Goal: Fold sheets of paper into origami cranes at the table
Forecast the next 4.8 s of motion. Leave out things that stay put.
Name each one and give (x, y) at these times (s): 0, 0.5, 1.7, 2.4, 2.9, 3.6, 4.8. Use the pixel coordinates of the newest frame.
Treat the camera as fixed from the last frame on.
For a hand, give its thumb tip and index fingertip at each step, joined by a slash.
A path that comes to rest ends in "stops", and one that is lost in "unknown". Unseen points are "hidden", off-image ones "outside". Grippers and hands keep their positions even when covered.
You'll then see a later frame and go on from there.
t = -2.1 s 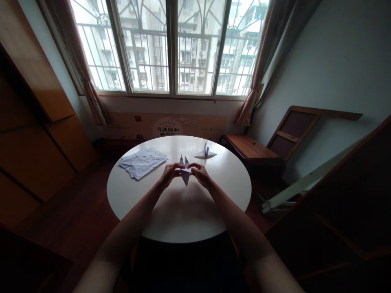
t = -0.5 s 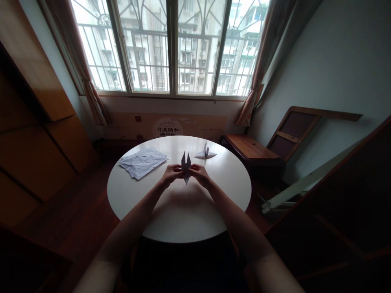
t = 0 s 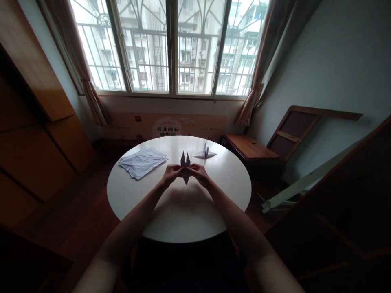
white origami crane: (186, 170) (183, 167) (180, 166) (179, 166) (178, 166) (178, 167) (186, 172)
right hand: (186, 168)/(187, 169) (185, 170)/(188, 172) (183, 171)/(186, 176) (182, 175)/(186, 176) (181, 174)/(184, 177) (183, 172)/(183, 177) (187, 168)/(187, 173)

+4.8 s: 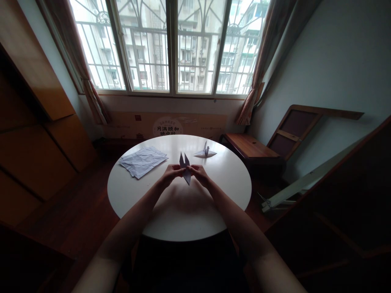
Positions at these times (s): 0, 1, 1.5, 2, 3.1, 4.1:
white origami crane: (186, 171) (188, 171) (187, 172) (183, 176) (179, 179) (178, 180)

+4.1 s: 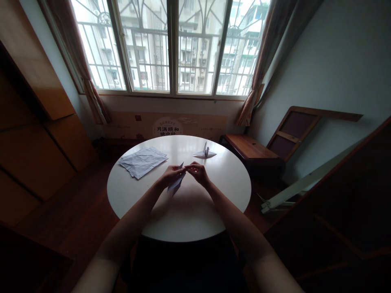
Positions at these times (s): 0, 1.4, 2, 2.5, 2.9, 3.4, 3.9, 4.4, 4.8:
white origami crane: (177, 181) (176, 180) (177, 180) (179, 180) (184, 170) (182, 163) (187, 168) (191, 166) (192, 166)
left hand: (187, 169)/(185, 173) (187, 168)/(185, 170) (187, 169)/(185, 171) (186, 167)/(184, 169) (185, 165)/(181, 163) (186, 166)/(184, 168) (189, 172)/(188, 175) stops
right hand: (185, 169)/(184, 168) (185, 169)/(189, 166) (185, 170)/(188, 167) (187, 167)/(188, 166) (189, 164)/(192, 165) (187, 168)/(187, 167) (188, 166)/(188, 166) (195, 160)/(193, 162) (196, 159)/(194, 161)

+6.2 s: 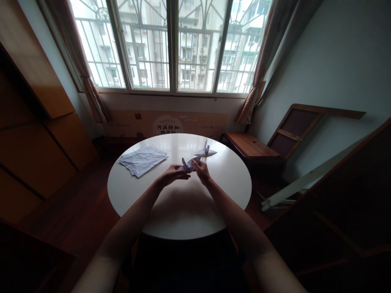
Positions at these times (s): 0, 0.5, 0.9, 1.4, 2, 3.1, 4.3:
left hand: (189, 172)/(190, 170) (189, 170)/(191, 171) (189, 171)/(190, 171) (189, 171)/(190, 170) (190, 172)/(189, 170) (186, 164)/(184, 170) (185, 168)/(183, 174)
right hand: (192, 160)/(191, 164) (191, 160)/(190, 165) (191, 161)/(190, 165) (194, 158)/(192, 163) (195, 158)/(194, 161) (199, 156)/(200, 162) (194, 163)/(197, 166)

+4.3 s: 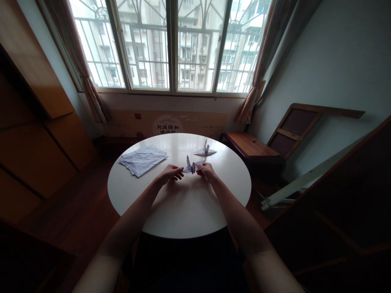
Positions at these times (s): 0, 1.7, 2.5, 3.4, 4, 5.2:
white origami crane: (191, 168) (215, 157) (216, 154) stops
creased white paper sheet: (145, 160) (145, 160) (145, 160) (147, 157) (187, 176) (184, 177)
left hand: (184, 167)/(183, 174) (174, 164)/(174, 167) (164, 165)/(163, 164) (160, 162)/(160, 157) (186, 174)/(185, 174) (179, 170)/(181, 164)
right hand: (194, 162)/(197, 165) (217, 153)/(218, 152) (203, 160)/(203, 158) (201, 162)/(199, 161) (194, 163)/(192, 162) (186, 168)/(186, 162)

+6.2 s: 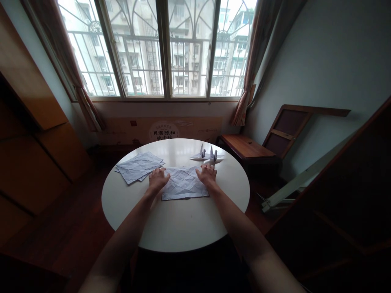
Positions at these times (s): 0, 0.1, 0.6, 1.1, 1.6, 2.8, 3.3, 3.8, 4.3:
creased white paper sheet: (184, 182) (184, 183) (184, 183) (184, 183) (189, 186) (171, 156) (186, 179) (184, 185) (183, 182)
left hand: (169, 174)/(166, 170) (170, 175)/(166, 172) (174, 176)/(171, 171) (163, 164)/(161, 164) (175, 168)/(172, 166) (164, 159)/(164, 157) (175, 192)/(179, 185) (182, 186)/(180, 180) (184, 188)/(182, 180)
right hand: (197, 169)/(201, 166) (196, 170)/(203, 169) (193, 174)/(198, 170) (194, 174)/(199, 170) (194, 174)/(199, 171) (207, 161)/(206, 159) (220, 161)/(217, 157) (187, 176)/(183, 172) (187, 177)/(184, 175)

